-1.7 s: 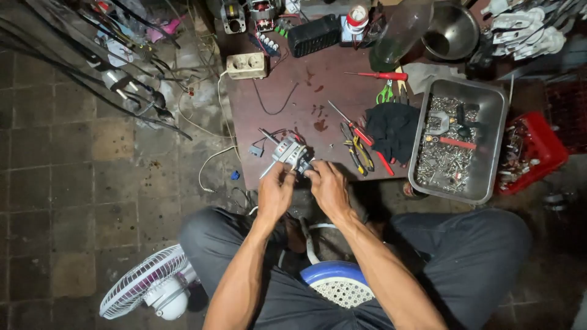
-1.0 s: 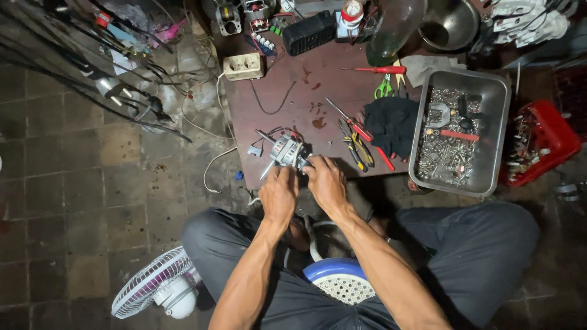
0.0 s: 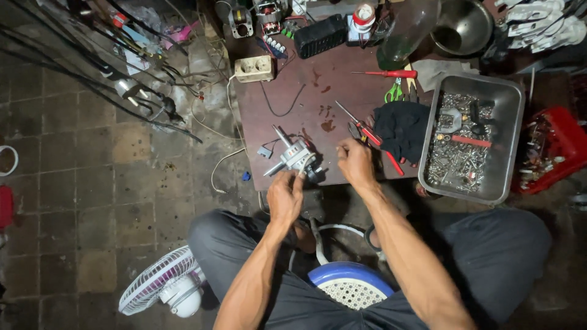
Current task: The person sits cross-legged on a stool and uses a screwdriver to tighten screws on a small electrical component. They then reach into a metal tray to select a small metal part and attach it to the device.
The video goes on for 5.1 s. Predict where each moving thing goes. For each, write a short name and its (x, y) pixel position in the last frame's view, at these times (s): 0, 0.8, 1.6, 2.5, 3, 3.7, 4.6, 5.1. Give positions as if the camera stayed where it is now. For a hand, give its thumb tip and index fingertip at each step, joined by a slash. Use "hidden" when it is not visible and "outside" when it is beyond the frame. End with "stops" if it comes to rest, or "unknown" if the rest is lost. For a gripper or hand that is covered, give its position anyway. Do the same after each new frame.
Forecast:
left hand: (301, 176)/(299, 176) (301, 176)/(302, 177) (301, 179)/(301, 180) (304, 183)/(298, 181) (312, 175)/(312, 174) (308, 173)/(305, 171) (302, 174)/(307, 171) (307, 177)/(311, 175)
right hand: (339, 150)/(339, 145) (306, 179)/(309, 172) (308, 177)/(304, 170) (310, 175)/(304, 171) (310, 171)/(313, 171) (315, 163)/(310, 163) (309, 165)/(308, 163) (315, 167)/(316, 164)

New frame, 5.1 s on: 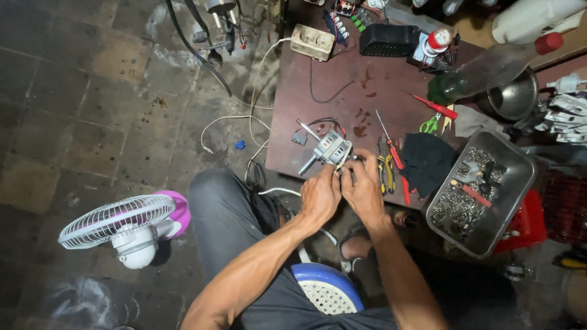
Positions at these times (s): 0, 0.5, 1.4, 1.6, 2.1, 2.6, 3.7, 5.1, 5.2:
small silver electric motor: (333, 149) (334, 151) (334, 149) (339, 150) (336, 147) (333, 146) (344, 150) (348, 155) (349, 156)
black cloth: (427, 162) (427, 162) (427, 162) (427, 162) (429, 151) (455, 153) (343, 138) stops
red-handled screwdriver with long steel shaft: (390, 142) (390, 142) (390, 142) (390, 142) (390, 142) (390, 142) (390, 142) (367, 197) (367, 196)
left hand: (337, 175)/(339, 174) (340, 182)/(342, 179) (338, 175)/(320, 148) (341, 175)/(327, 148) (427, 169)/(440, 151) (438, 146)/(449, 133) (353, 169)/(332, 129) stops
right hand: (345, 167)/(347, 165) (348, 171)/(348, 169) (341, 168)/(360, 162) (342, 167)/(355, 165) (342, 165)/(353, 166) (348, 169)/(350, 166) (343, 167)/(355, 164) (367, 211)/(361, 195) (366, 208)/(361, 191)

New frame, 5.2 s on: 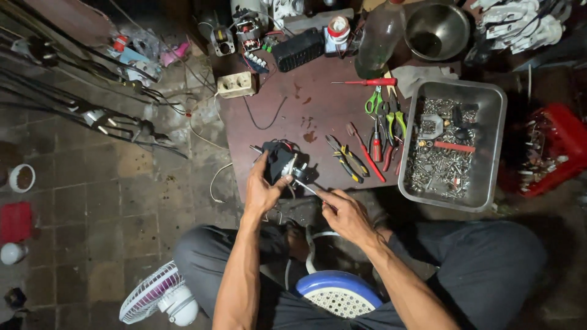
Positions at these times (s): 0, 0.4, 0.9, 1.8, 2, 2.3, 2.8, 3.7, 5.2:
left hand: (292, 179)/(267, 152) (293, 179)/(268, 152) (293, 178)/(268, 151) (294, 183)/(269, 149) (293, 183)/(269, 149) (292, 185)/(268, 150) (291, 185)/(267, 151) (291, 186)/(266, 152) (300, 190)/(266, 151)
right hand: (324, 207)/(315, 193) (326, 204)/(318, 195) (328, 204)/(316, 191) (320, 200)/(326, 199) (316, 202)/(326, 194) (319, 194)/(319, 204) (314, 210)/(327, 199) (315, 205)/(324, 200) (316, 198)/(324, 192)

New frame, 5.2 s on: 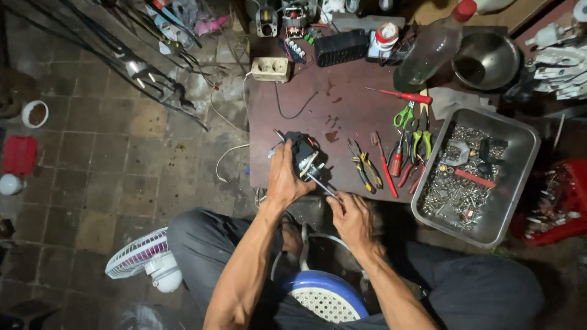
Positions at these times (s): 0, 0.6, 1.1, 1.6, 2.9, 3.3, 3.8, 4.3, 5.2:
red-handled screwdriver with long steel shaft: (332, 194) (331, 194) (332, 195) (334, 192) (333, 194) (335, 188) (314, 172) (323, 161) (341, 163)
left hand: (314, 186)/(289, 140) (316, 185)/(289, 138) (318, 184)/(291, 138) (325, 179)/(293, 137) (316, 183)/(292, 137) (317, 185)/(290, 139) (308, 177)/(289, 137) (318, 189)/(285, 138) (325, 183)/(314, 164)
right hand: (328, 198)/(337, 193) (326, 199)/(335, 196) (324, 203)/(336, 196) (332, 185)/(332, 197) (332, 189)/(328, 196) (335, 193)/(337, 190) (309, 174)/(308, 170) (313, 166)/(314, 162) (321, 168)/(326, 157)

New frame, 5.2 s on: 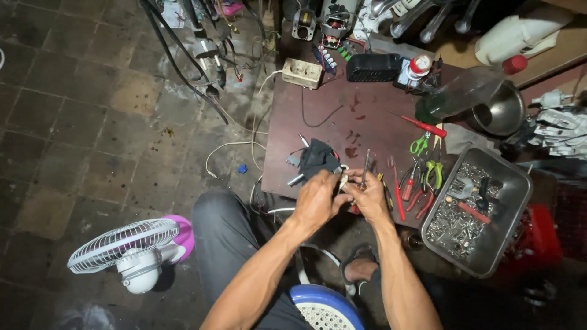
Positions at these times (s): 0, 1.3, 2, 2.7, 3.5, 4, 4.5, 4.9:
small silver electric motor: (327, 170) (337, 169) (339, 168) stops
red-handled screwdriver with long steel shaft: (363, 182) (372, 187) (376, 179) (373, 177) (373, 177) (369, 174) (364, 171) (398, 182)
left hand: (351, 201)/(341, 180) (349, 180)/(352, 190) (349, 179)/(350, 186) (349, 177)/(349, 189) (350, 179)/(350, 183) (348, 179)/(350, 182) (348, 180)/(347, 183) (344, 178)/(344, 181)
right hand: (342, 184)/(347, 173) (357, 181)/(354, 185) (362, 181)/(359, 175) (358, 178)/(355, 173) (358, 173)/(355, 170) (354, 176)/(353, 169) (350, 169)/(348, 169) (386, 178)/(386, 175)

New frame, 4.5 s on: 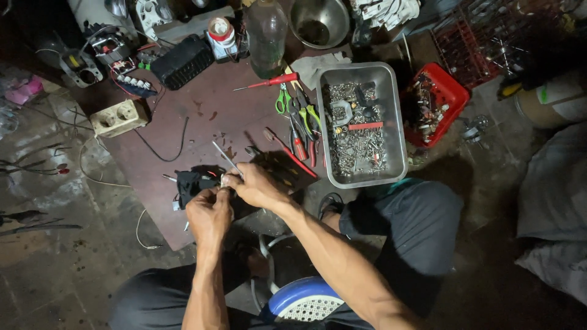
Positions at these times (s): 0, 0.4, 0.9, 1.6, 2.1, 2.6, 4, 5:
red-handled screwdriver with long steel shaft: (239, 170) (280, 153) stops
right hand: (223, 179)/(226, 177) (268, 158)/(268, 153) (285, 149)/(284, 144) (368, 157)/(369, 158) (364, 164)/(364, 159) (374, 160)/(366, 152) (365, 162)/(364, 156) (370, 158)/(365, 155)

